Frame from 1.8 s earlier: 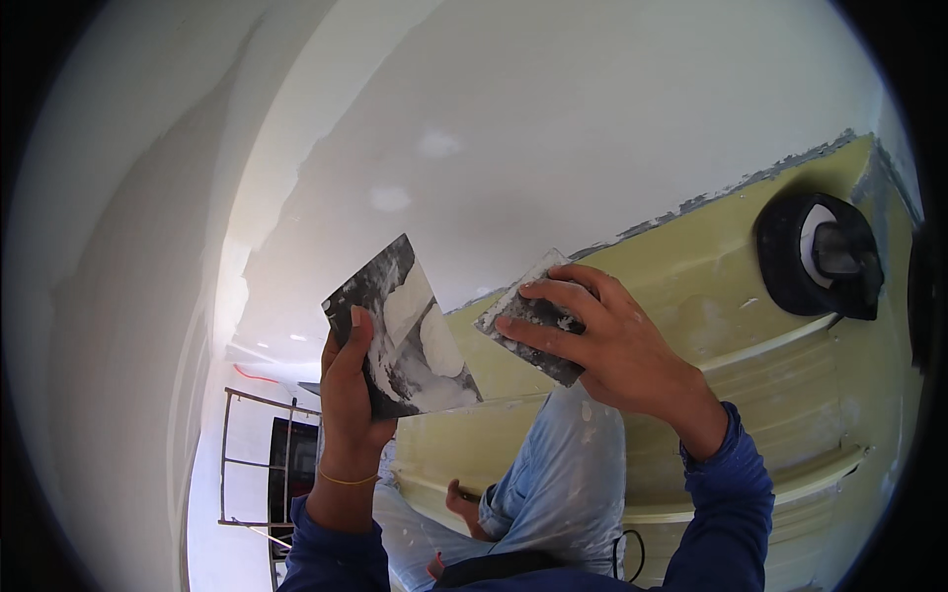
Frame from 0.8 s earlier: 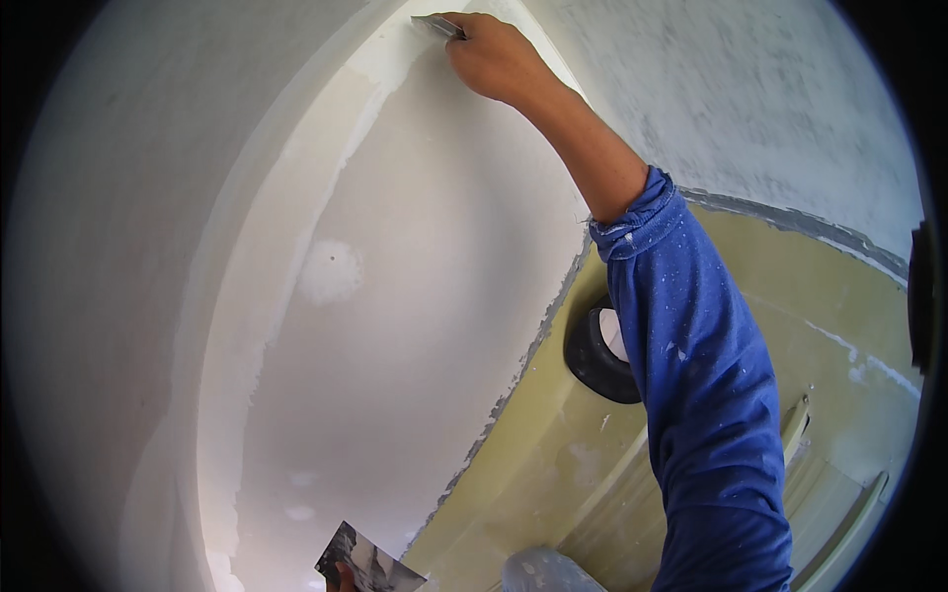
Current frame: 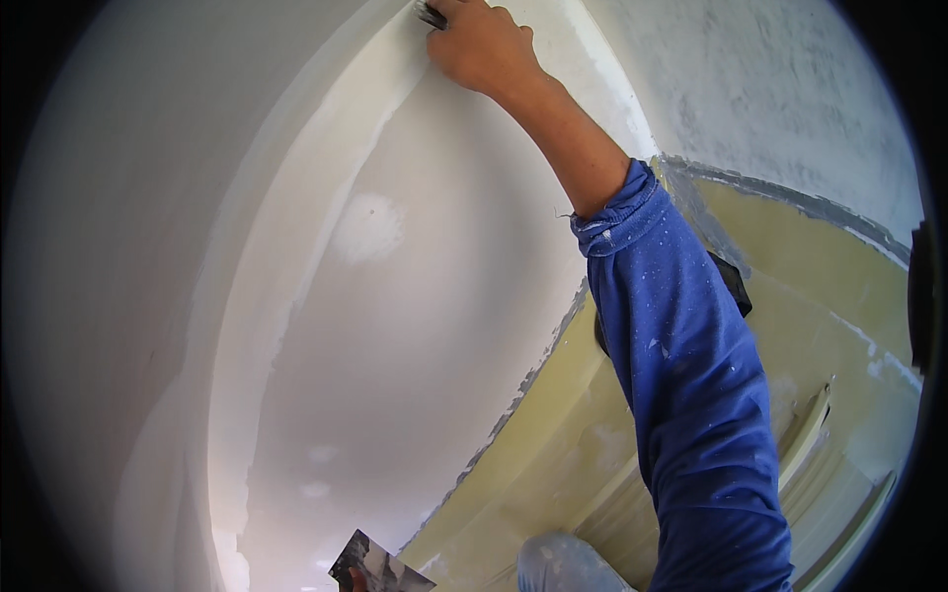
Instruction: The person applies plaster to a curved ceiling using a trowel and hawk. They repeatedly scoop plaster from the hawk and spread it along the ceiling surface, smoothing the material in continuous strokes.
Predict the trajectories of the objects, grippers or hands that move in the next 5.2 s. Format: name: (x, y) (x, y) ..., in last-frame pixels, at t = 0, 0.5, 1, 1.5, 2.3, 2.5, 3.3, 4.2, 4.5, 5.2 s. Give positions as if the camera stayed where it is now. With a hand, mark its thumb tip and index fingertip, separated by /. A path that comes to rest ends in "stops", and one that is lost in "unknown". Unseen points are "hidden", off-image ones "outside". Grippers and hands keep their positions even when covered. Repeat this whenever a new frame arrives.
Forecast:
large metal plaster blade: (376, 571) outside outside outside (304, 558) (345, 565) (374, 587) outside outside outside
small metal plaster scraper: (436, 15) (344, 152) (271, 348) (317, 545) (419, 545) (444, 241) hidden (339, 170) (273, 324) (277, 481)
left hand: (351, 570)/(351, 562) outside/(355, 590) outside (327, 590)/(343, 573) (275, 562)/(277, 545) (316, 566)/(316, 553) (352, 584)/(353, 576) outside outside outside
right hand: (450, 31)/(443, 9) (346, 185)/(342, 133) (266, 376)/(252, 321) (348, 554)/(298, 553) (447, 536)/(401, 536) (469, 277)/(447, 244) (488, 4)/outside (344, 207)/(350, 172) (275, 352)/(276, 307) (283, 501)/(252, 472)

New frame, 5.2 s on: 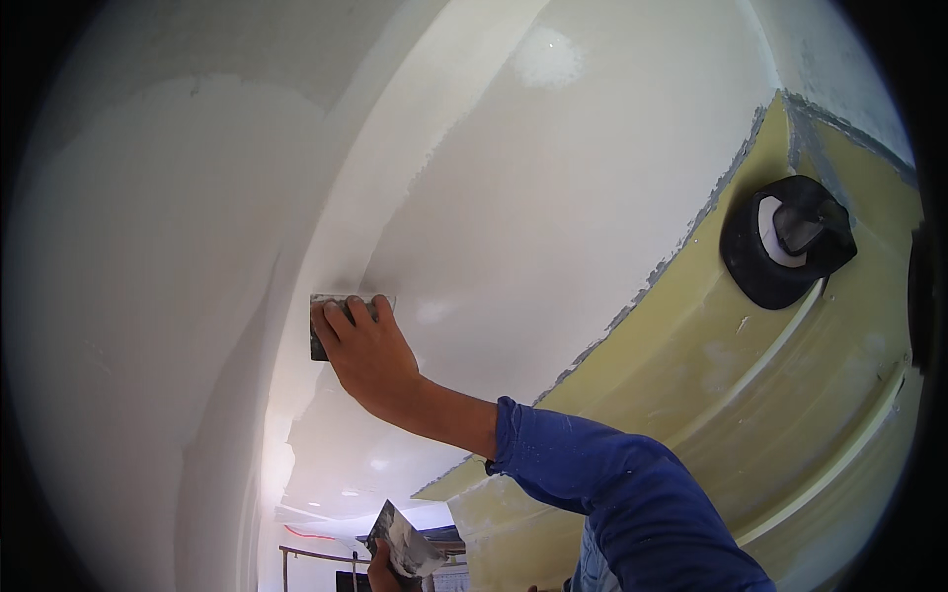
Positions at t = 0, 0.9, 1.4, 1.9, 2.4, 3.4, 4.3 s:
large metal plaster blade: (403, 542) (390, 430) (436, 475) (439, 494) (437, 518) (422, 551) (462, 437)
small metal plaster scraper: (350, 327) (526, 439) outside outside (514, 56) (394, 389) (547, 413)
left hand: (382, 538)/(390, 528) (348, 431)/(351, 412) (410, 470)/(415, 460) (415, 490)/(420, 480) (411, 511)/(417, 503) (398, 548)/(414, 535) (432, 430)/(440, 423)
right hand: (350, 354)/(322, 312) (540, 447)/(496, 449) outside outside (518, 91)/(525, 38) (402, 414)/(367, 380) (588, 423)/(521, 433)

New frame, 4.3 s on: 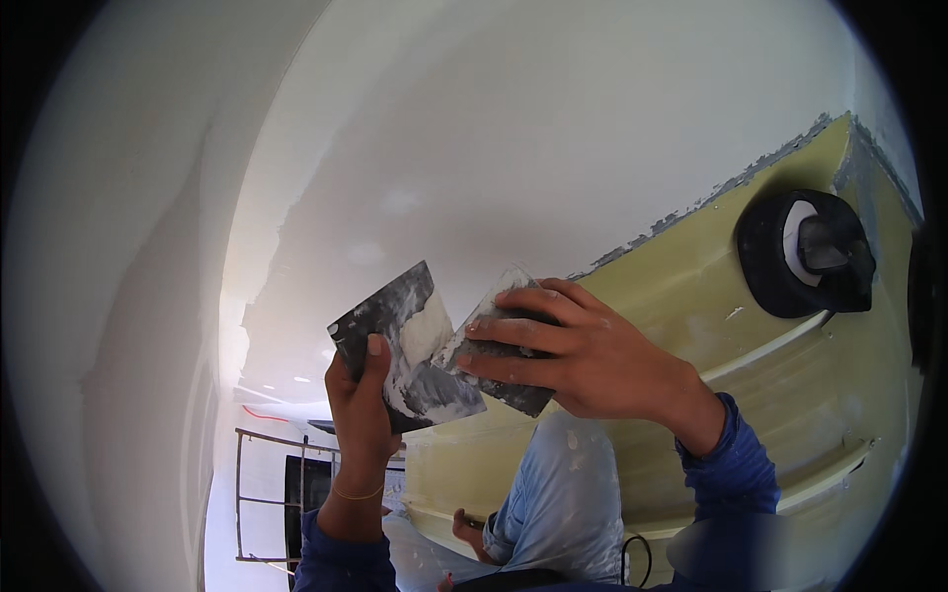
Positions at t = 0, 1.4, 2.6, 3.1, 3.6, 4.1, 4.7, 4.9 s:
large metal plaster blade: (406, 349) (440, 266) (428, 288) (411, 305) (410, 310) (439, 289) (460, 217) (511, 146)
small metal plaster scraper: (504, 343) hidden hidden hidden hidden outside (666, 157) (731, 144)
left hand: (373, 337)/(385, 328) (414, 277)/(422, 273) (401, 304)/(407, 303) (383, 326)/(388, 322) (376, 327)/(385, 323) (394, 285)/(413, 282) (423, 162)/(466, 161) (452, 99)/(469, 98)

